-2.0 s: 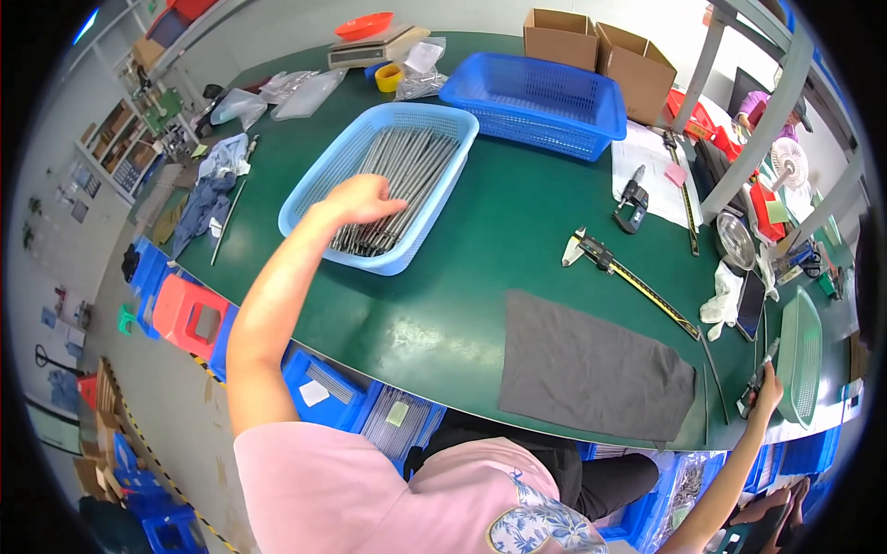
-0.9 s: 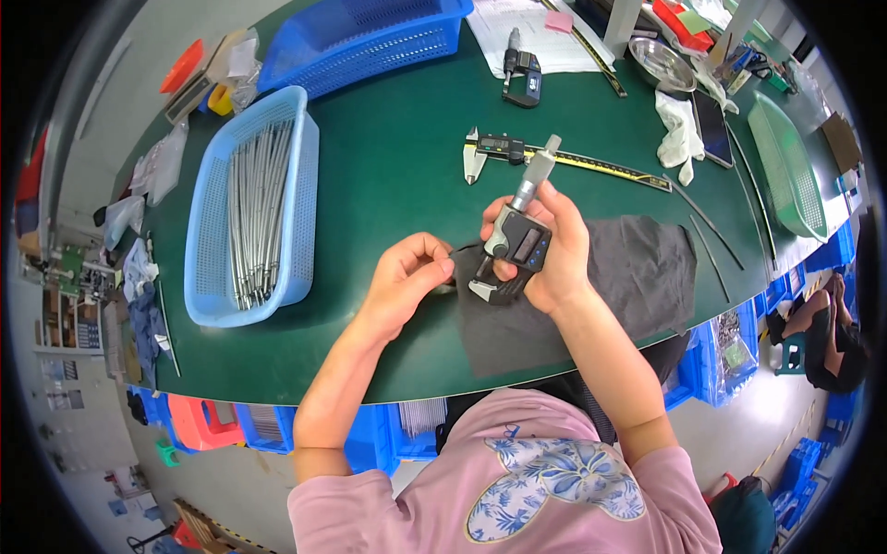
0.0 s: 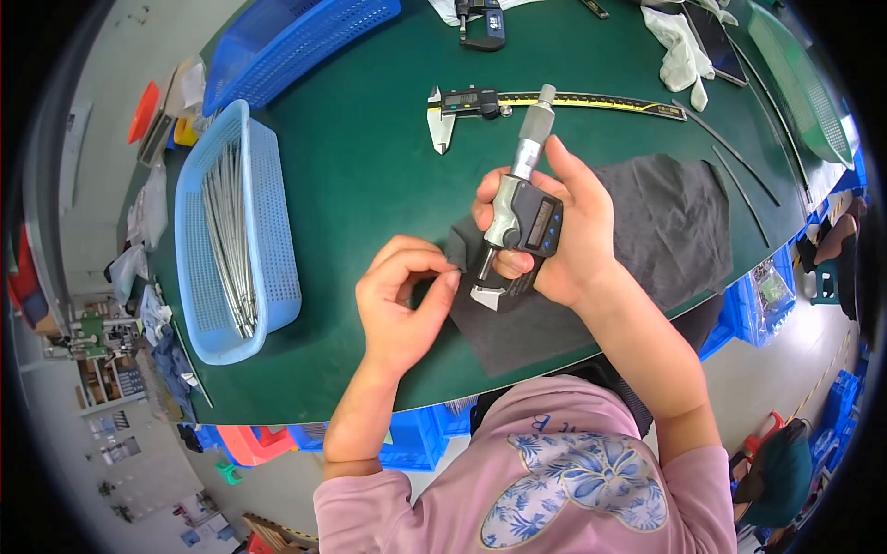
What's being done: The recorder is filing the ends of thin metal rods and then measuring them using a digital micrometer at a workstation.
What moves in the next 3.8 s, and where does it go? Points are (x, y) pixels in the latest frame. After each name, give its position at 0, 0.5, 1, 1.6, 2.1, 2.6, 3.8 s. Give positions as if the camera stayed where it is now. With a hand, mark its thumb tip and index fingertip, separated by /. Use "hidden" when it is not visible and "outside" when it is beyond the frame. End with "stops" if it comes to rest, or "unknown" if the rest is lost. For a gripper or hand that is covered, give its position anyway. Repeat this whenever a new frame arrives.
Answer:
gray digital micrometer: (520, 206) (509, 216) (525, 209) (634, 166) (780, 181) (755, 133) (743, 274)
thin steel rod: hidden hidden hidden hidden (232, 231) (221, 227) (484, 250)
gray cloth: (603, 255) (606, 258) (598, 253) (577, 231) stops
left hand: (454, 276)/(449, 264) (457, 298)/(452, 281) (465, 272)/(465, 264) (268, 226)/(261, 238) (250, 223)/(242, 241) (213, 227)/(216, 240) (484, 212)/(542, 255)
right hand: (559, 133)/(487, 185) (542, 142)/(473, 201) (557, 137)/(493, 193) (680, 129)/(596, 102) (779, 153)/(774, 166) (749, 113)/(760, 137) (778, 258)/(730, 225)

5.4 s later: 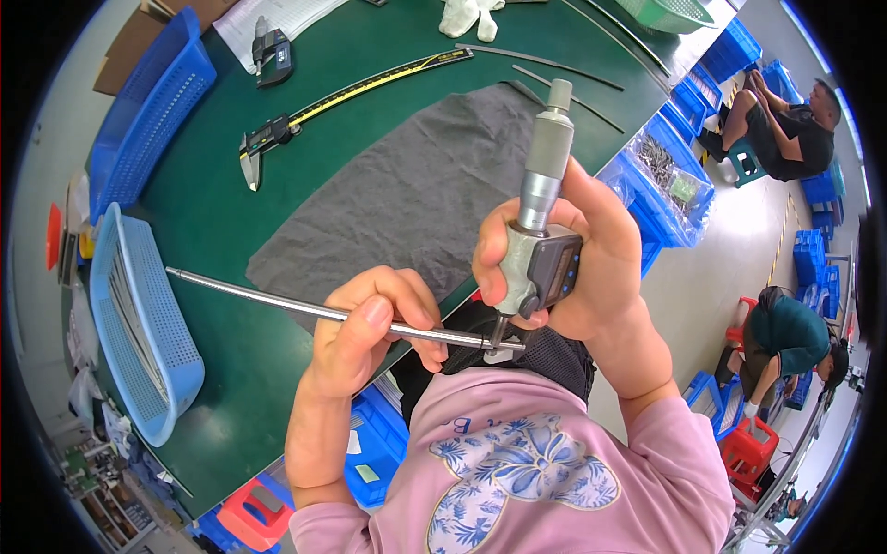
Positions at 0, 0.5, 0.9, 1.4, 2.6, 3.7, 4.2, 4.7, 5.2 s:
gray digital micrometer: (536, 252) (519, 254) (514, 255) (511, 256) (606, 181) (584, 255) (571, 269) (575, 268) (580, 264)
thin steel rod: hidden (341, 315) (345, 316) (345, 319) (400, 265) (397, 311) stops
right hand: (578, 143)/(483, 240) (557, 144)/(455, 251) (547, 145)/(458, 232) (542, 151)/(451, 250) (554, 194)/(556, 151) (617, 153)/(533, 244) (597, 157)/(512, 262) (608, 152)/(513, 265) (608, 160)/(523, 257)

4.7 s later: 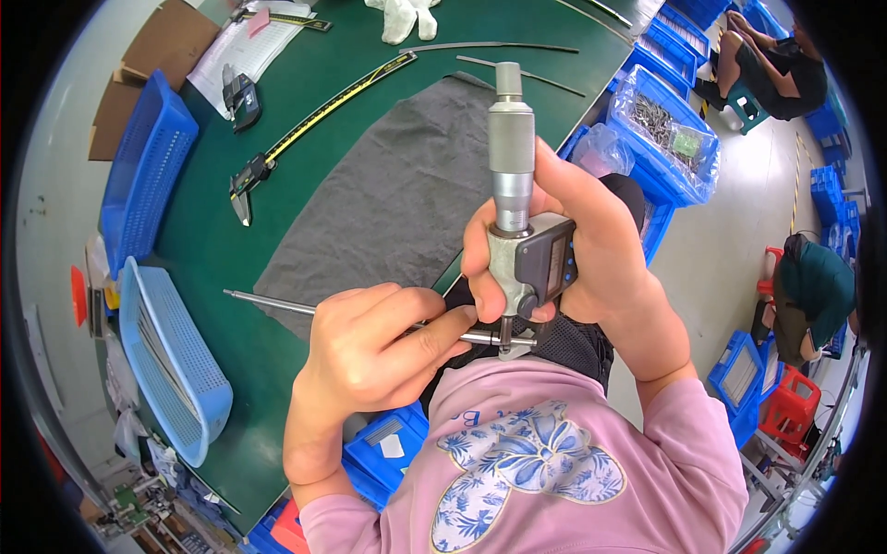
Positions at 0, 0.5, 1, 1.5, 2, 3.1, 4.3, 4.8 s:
gray digital micrometer: (525, 253) (525, 247) (526, 245) (519, 242) (522, 243) (551, 247) (549, 253) (552, 231)
left hand: (458, 344)/(465, 316) (460, 347)/(466, 319) (459, 347)/(468, 316) (459, 344)/(468, 316) (458, 344)/(464, 317) (440, 347)/(451, 320) (436, 353)/(443, 323) (437, 345)/(445, 314)
right hand: (541, 123)/(462, 261) (543, 132)/(469, 251) (553, 123)/(469, 256) (545, 126)/(464, 253) (550, 123)/(467, 254) (521, 142)/(446, 262) (509, 151)/(440, 266) (527, 153)/(458, 214)

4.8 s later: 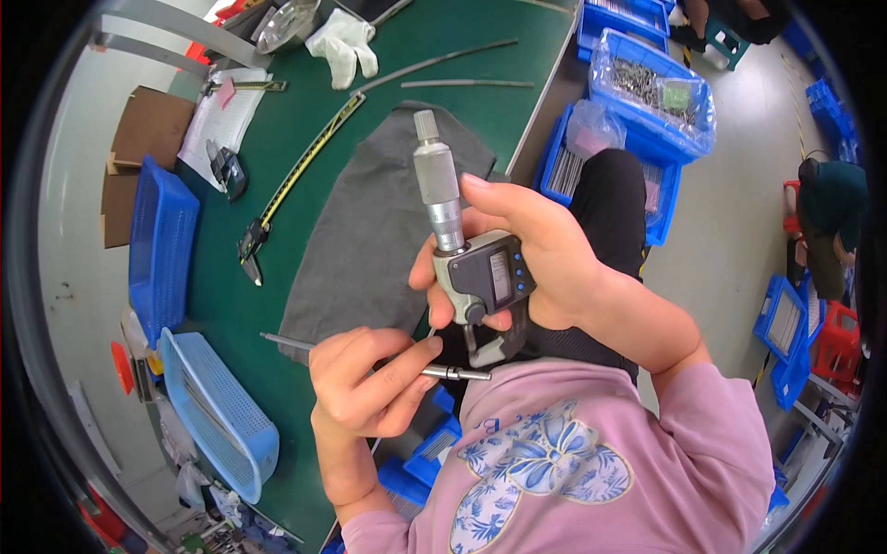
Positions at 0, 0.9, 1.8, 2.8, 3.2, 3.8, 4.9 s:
gray digital micrometer: (470, 266) outside (460, 1) (460, 1) hidden hidden hidden
thin steel rod: (369, 357) (402, 302) (411, 305) (403, 283) stops
small flat metal file: (469, 85) (469, 85) (496, 83) (510, 213) (496, 226) (497, 227) (491, 220)
left hand: (433, 372)/(432, 343) (482, 278)/(473, 260) (491, 276)/(481, 267) (475, 240)/(466, 232) (475, 237)/(473, 229) stops
right hand: (465, 176)/(419, 250) outside (532, 91)/(541, 82) (539, 251)/(536, 250) (519, 265)/(518, 257) (519, 266)/(520, 261) (525, 266)/(510, 237)

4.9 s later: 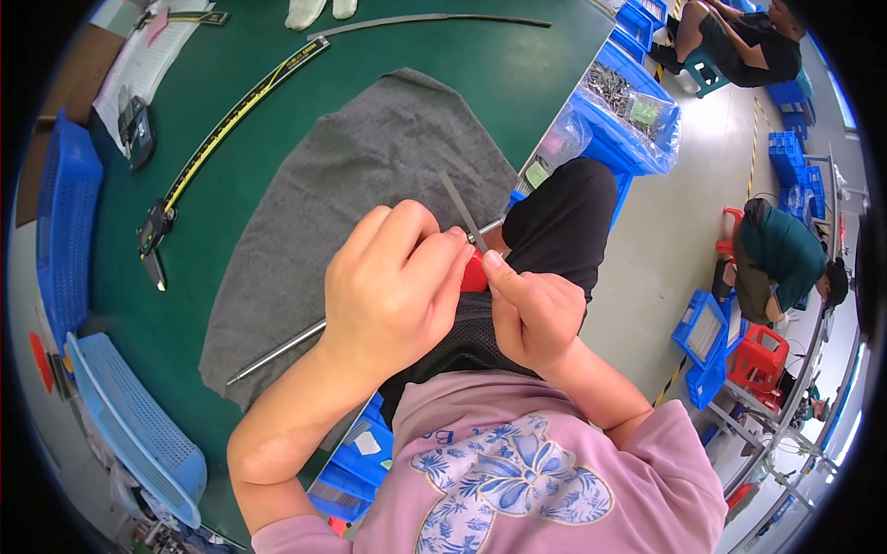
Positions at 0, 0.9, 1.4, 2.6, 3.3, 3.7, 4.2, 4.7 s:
small flat metal file: (473, 231) (464, 212) (478, 233) (468, 220) (487, 255) (471, 229) (487, 249) (476, 236)
right hand: (496, 284)/(490, 254) (496, 275)/(479, 248) (500, 279)/(485, 254) (499, 285)/(484, 256) (505, 296)/(493, 270) (504, 281)/(488, 255) (521, 303)/(504, 269) (508, 287)/(491, 260)

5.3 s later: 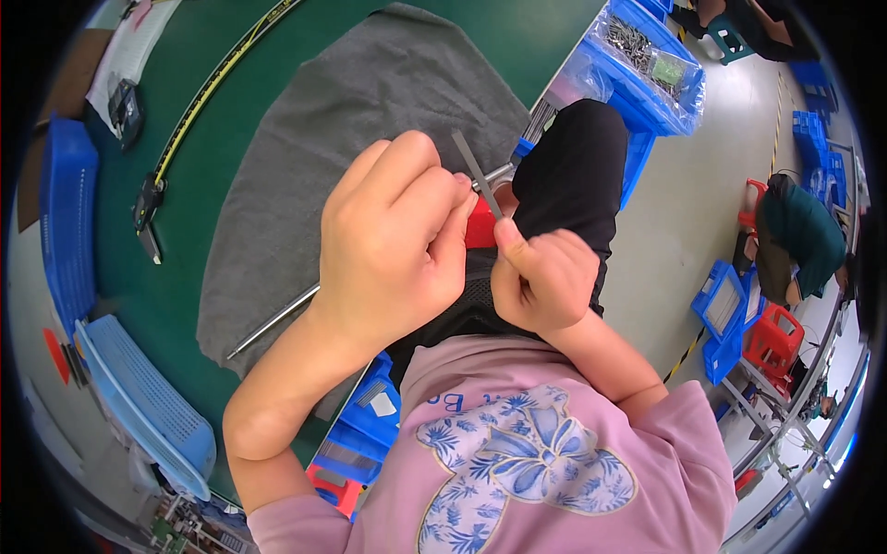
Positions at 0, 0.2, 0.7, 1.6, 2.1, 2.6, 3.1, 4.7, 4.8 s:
small flat metal file: (485, 191) (477, 178) (462, 155) (489, 202) (480, 188) (454, 156) stops
right hand: (507, 233)/(489, 206) (508, 240)/(491, 212) (505, 227)/(487, 205) (506, 239)/(492, 214) (502, 237)/(490, 216) (496, 224)/(484, 208) (494, 223)/(479, 202) (494, 209)/(477, 184) (502, 221)/(486, 197)

